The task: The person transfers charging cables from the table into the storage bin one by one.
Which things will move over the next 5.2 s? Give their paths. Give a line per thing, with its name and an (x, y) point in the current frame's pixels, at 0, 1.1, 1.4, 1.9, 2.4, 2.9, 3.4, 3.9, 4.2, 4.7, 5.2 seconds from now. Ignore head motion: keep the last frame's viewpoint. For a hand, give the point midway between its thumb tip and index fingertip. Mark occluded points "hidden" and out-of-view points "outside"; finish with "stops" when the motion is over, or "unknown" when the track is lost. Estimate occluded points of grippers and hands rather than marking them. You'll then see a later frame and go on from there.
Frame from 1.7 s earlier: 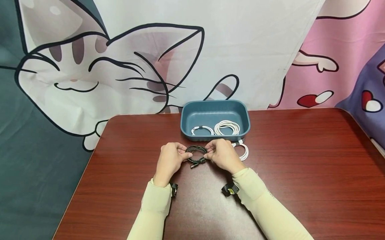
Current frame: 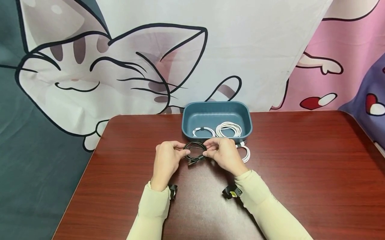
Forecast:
coiled black charging cable: (195, 151) (196, 141) (196, 137) (198, 130) (200, 123) (200, 117) (200, 113) (203, 111) (203, 113) (202, 116) (203, 119)
left hand: (187, 150) (188, 139) (187, 134) (190, 125) (192, 119) (193, 113) (193, 110) (196, 109) (192, 110) (193, 113) (195, 116)
right hand: (203, 151) (204, 138) (204, 135) (206, 126) (207, 121) (208, 114) (208, 110) (210, 109) (209, 111) (208, 115) (209, 118)

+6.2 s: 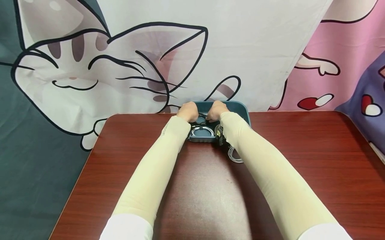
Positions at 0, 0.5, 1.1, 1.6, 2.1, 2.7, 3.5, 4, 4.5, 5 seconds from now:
left hand: (193, 115) (196, 112) (197, 105) (196, 104) (197, 112) (198, 124) (208, 141) (215, 149) (221, 153) (225, 157)
right hand: (208, 118) (205, 114) (206, 110) (210, 109) (216, 119) (229, 131) (243, 145) (246, 150) (248, 149) (247, 145)

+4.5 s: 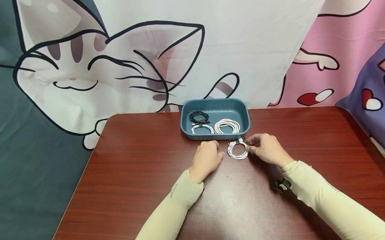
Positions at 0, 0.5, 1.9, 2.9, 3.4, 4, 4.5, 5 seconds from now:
left hand: (221, 150) (225, 155) (230, 157) (229, 155) (228, 155) (228, 153) stops

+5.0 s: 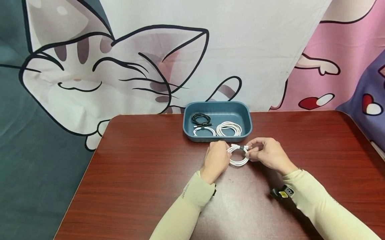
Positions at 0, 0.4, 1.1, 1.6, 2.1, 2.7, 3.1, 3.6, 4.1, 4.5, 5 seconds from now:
coiled white charging cable with gray strap: (238, 155) (238, 154) (238, 151) (238, 147) (235, 141) (234, 134) (233, 128) (232, 120) (230, 114) (229, 111) (227, 110)
left hand: (229, 153) (229, 152) (231, 149) (229, 144) (227, 137) (226, 129) (226, 124) (225, 116) (224, 113) (222, 109) (217, 106)
right hand: (246, 153) (247, 151) (247, 148) (247, 145) (245, 137) (244, 129) (243, 124) (242, 117) (240, 112) (239, 109) (237, 107)

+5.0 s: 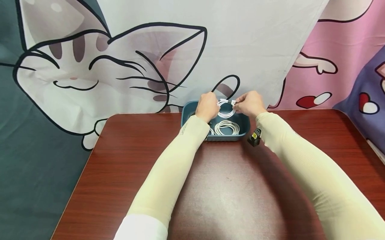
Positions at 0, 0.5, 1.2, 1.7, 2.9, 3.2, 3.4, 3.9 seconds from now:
coiled white charging cable with gray strap: (226, 109) (224, 109) (223, 112) (222, 114) (221, 116) stops
left hand: (216, 105) (216, 106) (212, 107) (213, 108) (213, 114) (213, 113) (213, 112) (208, 106)
right hand: (235, 106) (234, 108) (233, 109) (234, 110) (230, 115) (230, 114) (231, 112) (232, 106)

